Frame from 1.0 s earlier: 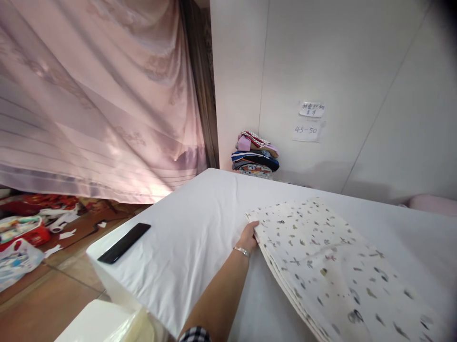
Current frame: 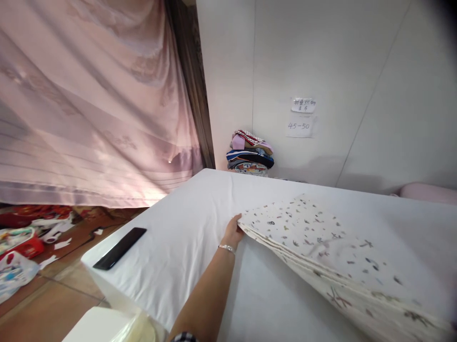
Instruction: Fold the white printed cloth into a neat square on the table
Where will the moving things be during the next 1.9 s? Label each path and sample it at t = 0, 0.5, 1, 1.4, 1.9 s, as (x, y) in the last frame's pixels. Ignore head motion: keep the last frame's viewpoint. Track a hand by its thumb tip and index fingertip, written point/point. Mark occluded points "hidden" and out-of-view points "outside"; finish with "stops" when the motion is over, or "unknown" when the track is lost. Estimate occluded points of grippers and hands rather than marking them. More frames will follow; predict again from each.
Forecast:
white printed cloth: (328, 255) (335, 267) (340, 142) (306, 214) (296, 238)
left hand: (244, 214)/(244, 212) (220, 175)/(223, 175) (228, 96)/(231, 96) (229, 210)/(228, 210) (223, 254)/(218, 261)

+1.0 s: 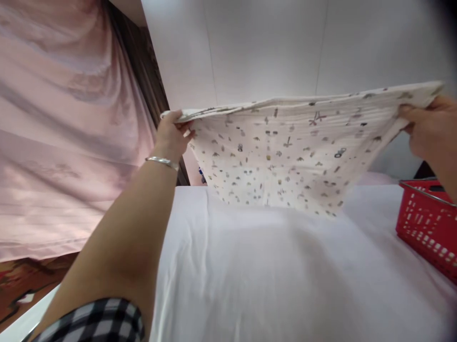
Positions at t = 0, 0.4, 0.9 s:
white printed cloth: (286, 152) (273, 218) (272, 243)
left hand: (182, 118)/(185, 118) (200, 231)/(199, 231) (200, 282)/(195, 291)
right hand: (401, 106)/(399, 100) (367, 227)/(364, 222) (380, 289)/(369, 282)

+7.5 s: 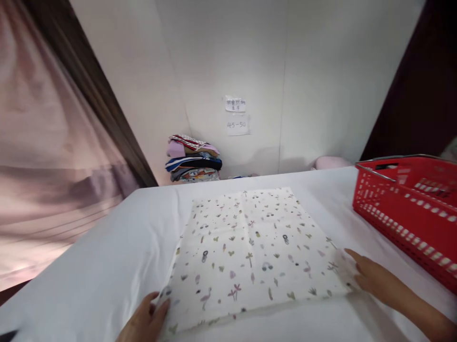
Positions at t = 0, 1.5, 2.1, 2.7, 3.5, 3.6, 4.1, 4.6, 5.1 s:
white printed cloth: (248, 249) (253, 246) (253, 246) (253, 246) (273, 234) (279, 234) (279, 241) (278, 238) (285, 237)
left hand: (164, 298)/(159, 294) (192, 250)/(184, 241) (167, 308)/(161, 302) (162, 310)/(155, 304) (313, 253)/(309, 238) (332, 274)/(329, 259) (330, 299)/(326, 288) (320, 292)/(325, 278) (290, 293)/(300, 290)
right hand: (353, 274)/(341, 251) (255, 233)/(256, 221) (287, 286)/(276, 266) (350, 297)/(335, 276) (347, 293)/(330, 275) (347, 295)/(332, 276) (349, 298)/(339, 281) (327, 264)/(316, 245) (350, 266)/(341, 251)

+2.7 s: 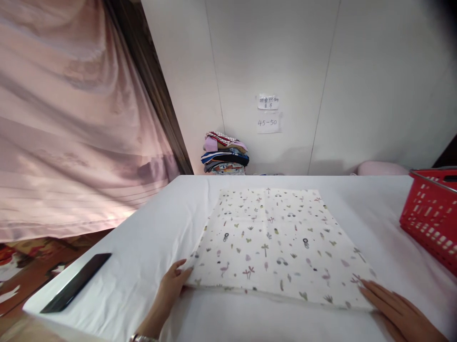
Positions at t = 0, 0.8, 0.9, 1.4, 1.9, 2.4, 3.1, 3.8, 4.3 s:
white printed cloth: (271, 239) (292, 232) (299, 235) (298, 242) (297, 238) (306, 239) (305, 240) stops
left hand: (192, 265)/(188, 261) (332, 255)/(330, 241) (351, 282)/(351, 267) (346, 306)/(343, 296) (335, 296)/(342, 284) (301, 288)/(313, 289) (279, 292)/(289, 288) (258, 276)/(265, 272) (257, 274)/(259, 265)
right hand: (375, 317)/(358, 290) (370, 311)/(352, 287) (370, 313)/(354, 289) (370, 313)/(360, 293) (347, 271)/(338, 251) (379, 282)/(371, 266) (377, 286)/(378, 271) (355, 305)/(352, 281) (353, 305)/(352, 283)

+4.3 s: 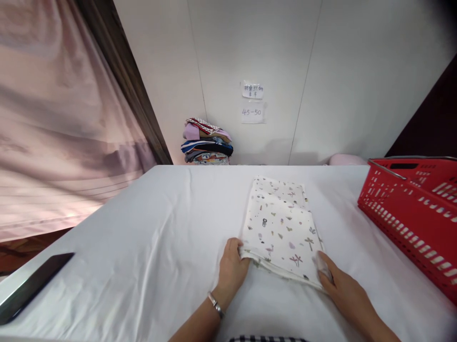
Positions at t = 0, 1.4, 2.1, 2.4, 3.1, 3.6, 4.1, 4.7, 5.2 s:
white printed cloth: (281, 225) (259, 223) (258, 225) (258, 224) (260, 224) (251, 218) (257, 218) stops
left hand: (240, 256)/(242, 248) (264, 294)/(264, 277) (257, 284)/(262, 276) (257, 283)/(262, 275) (269, 296)/(269, 276) (191, 256)/(199, 255) (234, 254)/(237, 248) (238, 251)/(240, 249) (236, 253)/(235, 258)
right hand: (320, 271)/(319, 254) (287, 242)/(281, 242) (296, 198)/(300, 192) (301, 200)/(305, 192) (304, 196)/(308, 187) (311, 225)/(308, 217) (285, 244)/(275, 238) (279, 240)/(271, 242) (280, 244)/(276, 246)

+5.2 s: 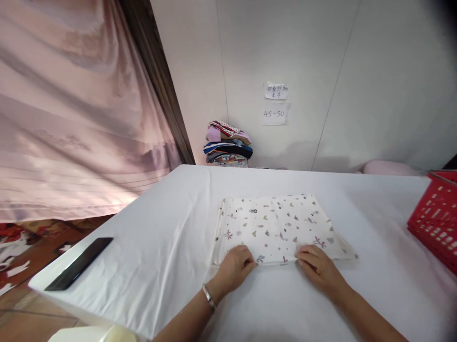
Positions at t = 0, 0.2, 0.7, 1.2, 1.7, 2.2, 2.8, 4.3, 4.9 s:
left hand: (253, 262)/(251, 267) (246, 248)/(245, 240) (244, 243)/(241, 230) (240, 234)/(237, 221) (246, 221)/(240, 210) (243, 217)/(238, 207) (240, 233)/(238, 220) (213, 261)/(228, 251) (214, 264)/(226, 258)
right hand: (302, 261)/(297, 262) (295, 252)/(300, 265) (265, 248)/(262, 235) (272, 221)/(271, 210) (281, 214)/(283, 205) (308, 211)/(310, 203) (328, 230)/(327, 221) (349, 255)/(329, 244) (354, 262)/(343, 251)

